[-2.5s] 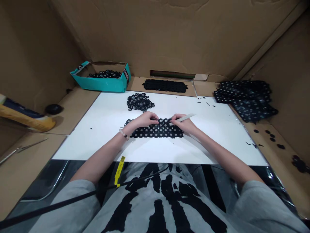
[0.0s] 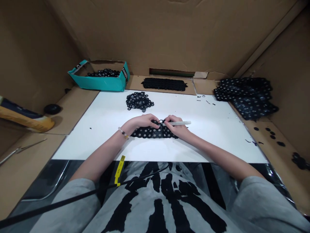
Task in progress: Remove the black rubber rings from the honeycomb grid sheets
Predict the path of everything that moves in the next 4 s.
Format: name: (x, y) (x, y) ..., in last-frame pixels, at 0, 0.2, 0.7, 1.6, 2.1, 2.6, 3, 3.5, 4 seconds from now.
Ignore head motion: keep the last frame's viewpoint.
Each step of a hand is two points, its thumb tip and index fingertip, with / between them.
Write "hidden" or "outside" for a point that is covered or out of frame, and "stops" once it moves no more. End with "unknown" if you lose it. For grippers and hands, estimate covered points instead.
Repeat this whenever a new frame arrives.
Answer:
white pen-shaped tool: (178, 123) (179, 122) (181, 117) (177, 116) (176, 117) (175, 121) (175, 117) (172, 114) (172, 116)
left hand: (160, 128)/(160, 127) (159, 129)/(161, 127) (157, 123)/(157, 123) (158, 122)/(158, 123) (158, 127)/(158, 122) (158, 126)/(160, 119) (156, 123)/(155, 120) (156, 122)/(156, 121) (154, 122)/(154, 120)
right hand: (165, 122)/(167, 125) (166, 122)/(168, 125) (167, 118)/(170, 122) (164, 115)/(167, 119) (164, 116)/(166, 120) (161, 120)/(164, 123) (165, 117)/(167, 121) (161, 114)/(163, 118) (161, 115)/(163, 119)

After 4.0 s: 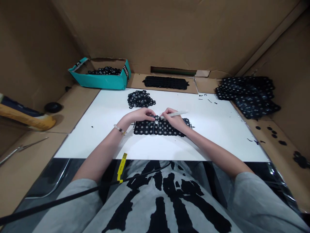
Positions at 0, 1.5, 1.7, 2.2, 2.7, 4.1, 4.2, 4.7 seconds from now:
white pen-shaped tool: (173, 115) (167, 115) (168, 115) (166, 117) (161, 112) (159, 113) stops
left hand: (155, 121)/(156, 119) (151, 124)/(152, 117) (151, 123)/(153, 117) (151, 123)/(154, 116) (147, 120)/(145, 119) (144, 122)/(146, 115) stops
right hand: (163, 114)/(165, 117) (156, 115)/(158, 120) (157, 115)/(159, 120) (155, 117)/(158, 120) (151, 113)/(153, 117) (148, 114)/(150, 119) (148, 114)/(150, 119) (149, 116)/(152, 120)

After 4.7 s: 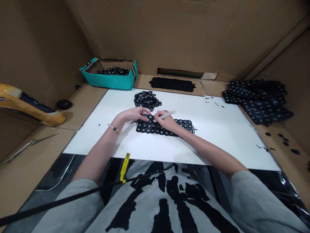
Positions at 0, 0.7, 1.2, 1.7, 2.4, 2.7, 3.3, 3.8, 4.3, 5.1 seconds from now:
white pen-shaped tool: (165, 116) (162, 111) (162, 112) (160, 114) (156, 111) (155, 109) (152, 113) (154, 113) (152, 116) (155, 119)
left hand: (150, 121)/(150, 116) (150, 119)/(146, 119) (146, 122)/(146, 118) (146, 122)/(146, 119) (142, 118)/(139, 117) (142, 118)/(140, 117) (142, 119)/(140, 118) (141, 123)/(133, 121) (140, 122)/(134, 122) (139, 123)/(135, 127)
right hand: (155, 116)/(158, 121) (152, 111)/(154, 115) (151, 112)/(154, 116) (149, 115)/(151, 119) unknown

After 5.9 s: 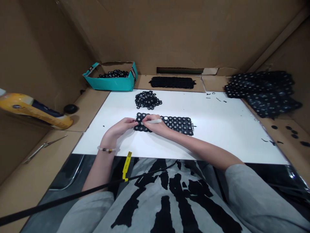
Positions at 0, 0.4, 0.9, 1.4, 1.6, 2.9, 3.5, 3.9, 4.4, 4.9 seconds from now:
white pen-shaped tool: (153, 122) (155, 122) (152, 125) (153, 123) (161, 121) (159, 123) (158, 124) (159, 124) (156, 127) (165, 122)
left hand: (141, 123)/(139, 126) (140, 126)/(139, 123) (141, 127)/(139, 123) (142, 124)/(138, 124) (144, 126)/(138, 126) (144, 123)/(142, 120) (141, 128)/(139, 121) (143, 128)/(142, 121) (143, 129)/(141, 122) (146, 128)/(143, 128)
right hand: (144, 122)/(142, 124) (145, 125)/(143, 126) (143, 126)/(141, 128) (144, 124)/(143, 126) (148, 121)/(148, 123) (147, 123)/(146, 123) (147, 124)/(146, 125) (148, 126)/(147, 128) (146, 128)/(144, 130) (153, 122)/(153, 126)

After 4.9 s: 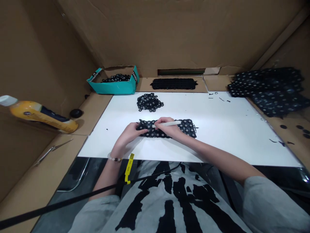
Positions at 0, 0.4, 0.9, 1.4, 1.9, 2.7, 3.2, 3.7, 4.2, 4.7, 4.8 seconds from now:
white pen-shaped tool: (167, 124) (165, 127) (167, 124) (164, 128) (164, 128) (166, 128) (163, 131) (165, 114) (170, 111) (174, 123) (174, 125)
left hand: (148, 130)/(145, 130) (150, 129)/(148, 125) (150, 128)/(146, 123) (150, 129)/(147, 124) (150, 129)/(146, 124) (149, 132)/(147, 125) (150, 133)/(148, 129) (148, 132)/(147, 125) (159, 138)/(158, 136) (155, 126)/(154, 128) (153, 126)/(153, 128)
right hand: (155, 125)/(155, 128) (156, 128)/(154, 131) (156, 126)/(155, 128) (155, 127)/(154, 130) (153, 128)/(153, 129) (155, 131)/(154, 133) (154, 132)/(152, 134) (156, 118)/(154, 121) (158, 111)/(155, 112) (161, 121)/(159, 123) (161, 124)/(160, 126)

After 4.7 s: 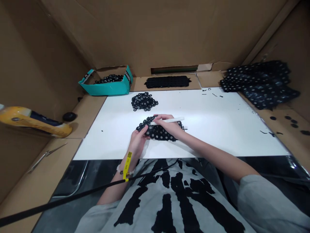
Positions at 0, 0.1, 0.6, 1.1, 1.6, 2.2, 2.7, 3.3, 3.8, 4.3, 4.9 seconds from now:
white pen-shaped tool: (168, 121) (168, 123) (169, 137) (171, 137) (167, 138) (170, 138) (171, 138) (169, 139) (165, 141) (164, 143) (174, 138)
left hand: (149, 125)/(149, 127) (147, 125)/(148, 127) (148, 129)/(148, 132) (149, 130)/(148, 134) (149, 131)/(148, 134) (149, 134)/(148, 135) (149, 134)/(148, 135) (149, 134)/(147, 136) (148, 134)/(146, 137) (146, 133)/(145, 134) (152, 132)/(146, 136)
right hand: (155, 120)/(153, 122) (155, 122)/(154, 125) (155, 132)/(154, 133) (157, 131)/(156, 133) (154, 132)/(154, 134) (156, 134)/(155, 137) (157, 134)/(157, 137) (155, 135)/(155, 138) (154, 135)/(152, 138) (152, 138)/(150, 140) (161, 131)/(159, 134)

